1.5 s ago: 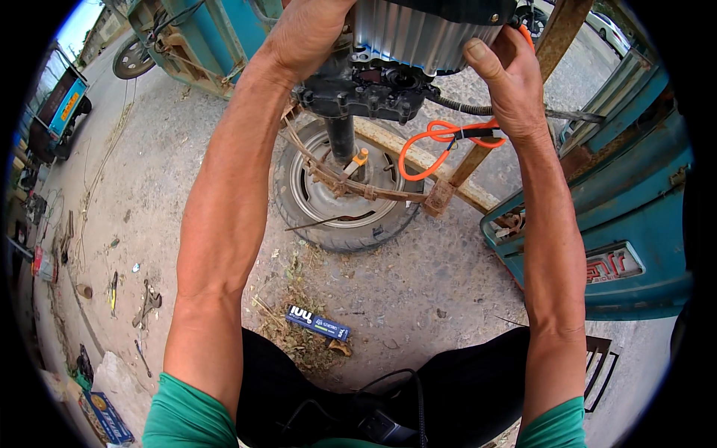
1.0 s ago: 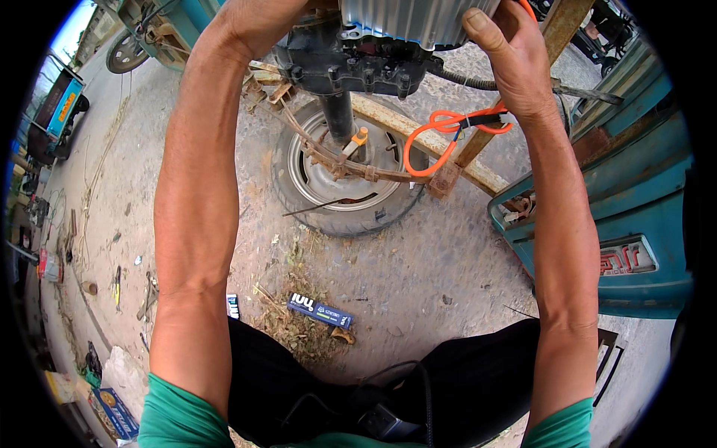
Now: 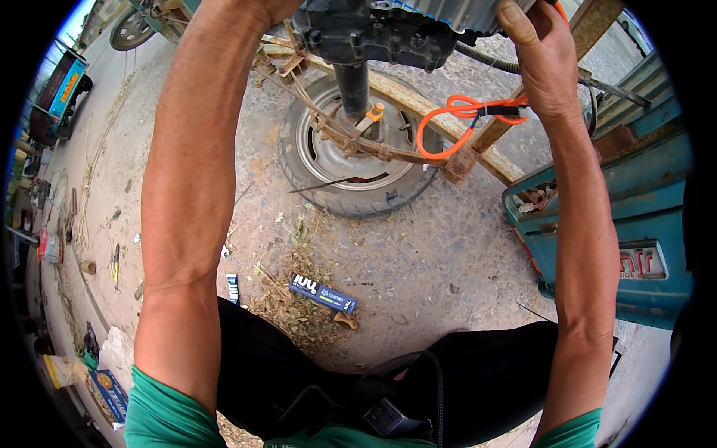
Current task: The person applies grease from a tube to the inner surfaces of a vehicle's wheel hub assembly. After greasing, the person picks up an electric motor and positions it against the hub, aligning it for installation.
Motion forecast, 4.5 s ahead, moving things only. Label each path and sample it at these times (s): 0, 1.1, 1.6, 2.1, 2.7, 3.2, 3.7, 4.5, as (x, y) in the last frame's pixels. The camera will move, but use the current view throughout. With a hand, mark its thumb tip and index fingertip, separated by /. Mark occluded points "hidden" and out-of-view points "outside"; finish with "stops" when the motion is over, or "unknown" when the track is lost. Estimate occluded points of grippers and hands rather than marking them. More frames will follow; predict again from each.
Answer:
silver finned electric motor with black cap: (448, 11) outside outside (474, 13) (444, 12) (447, 3) (429, 14) (466, 36)
left hand: outside outside outside (463, 8)/outside outside outside (488, 8)/outside (468, 26)/outside
right hand: (492, 37)/outside (532, 24)/(531, 12) (503, 6)/(509, 1) (478, 24)/(497, 11) (475, 30)/(480, 6) (458, 27)/(470, 3) (459, 35)/(476, 7) (445, 27)/(488, 5)

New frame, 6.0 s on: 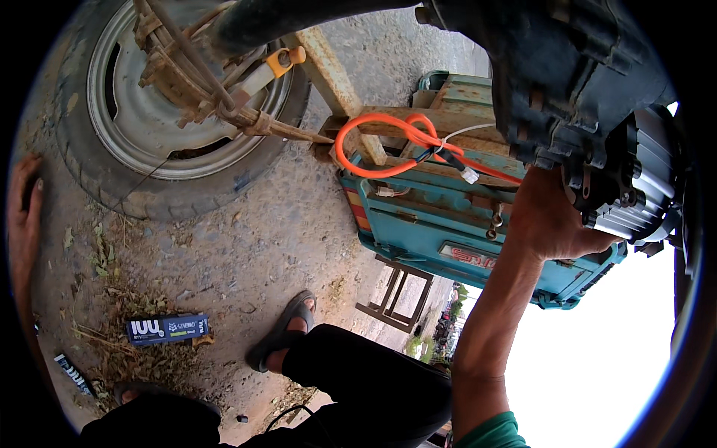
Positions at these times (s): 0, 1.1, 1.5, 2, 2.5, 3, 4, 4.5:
silver finned electric motor with black cap: (641, 179) (624, 156) (627, 165) (614, 170) (602, 155) (596, 156) (592, 161) (619, 174)
right hand: (619, 232)/(609, 153) (596, 191)/(581, 128) (589, 162)/(565, 107) (596, 154)/(557, 110) (584, 149)/(540, 107) (582, 154)/(546, 110) (575, 162)/(558, 116) (523, 183)/(523, 129)

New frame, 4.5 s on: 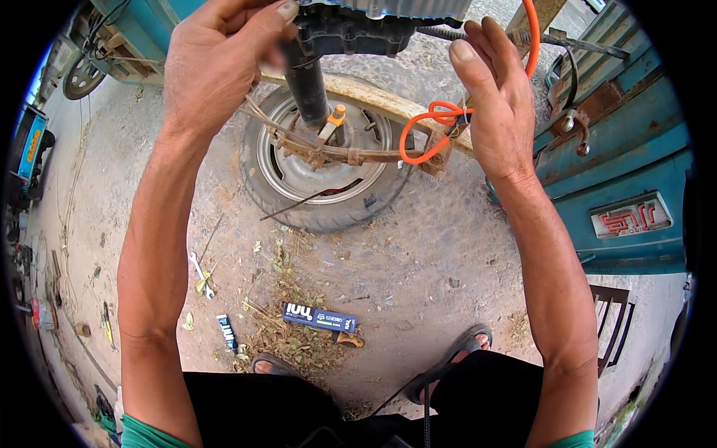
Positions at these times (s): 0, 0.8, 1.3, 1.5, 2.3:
right hand: (454, 55)/(485, 23) (419, 73)/(408, 58) (409, 78)/(394, 67) (399, 76)/(385, 63) (343, 148)/(334, 134)

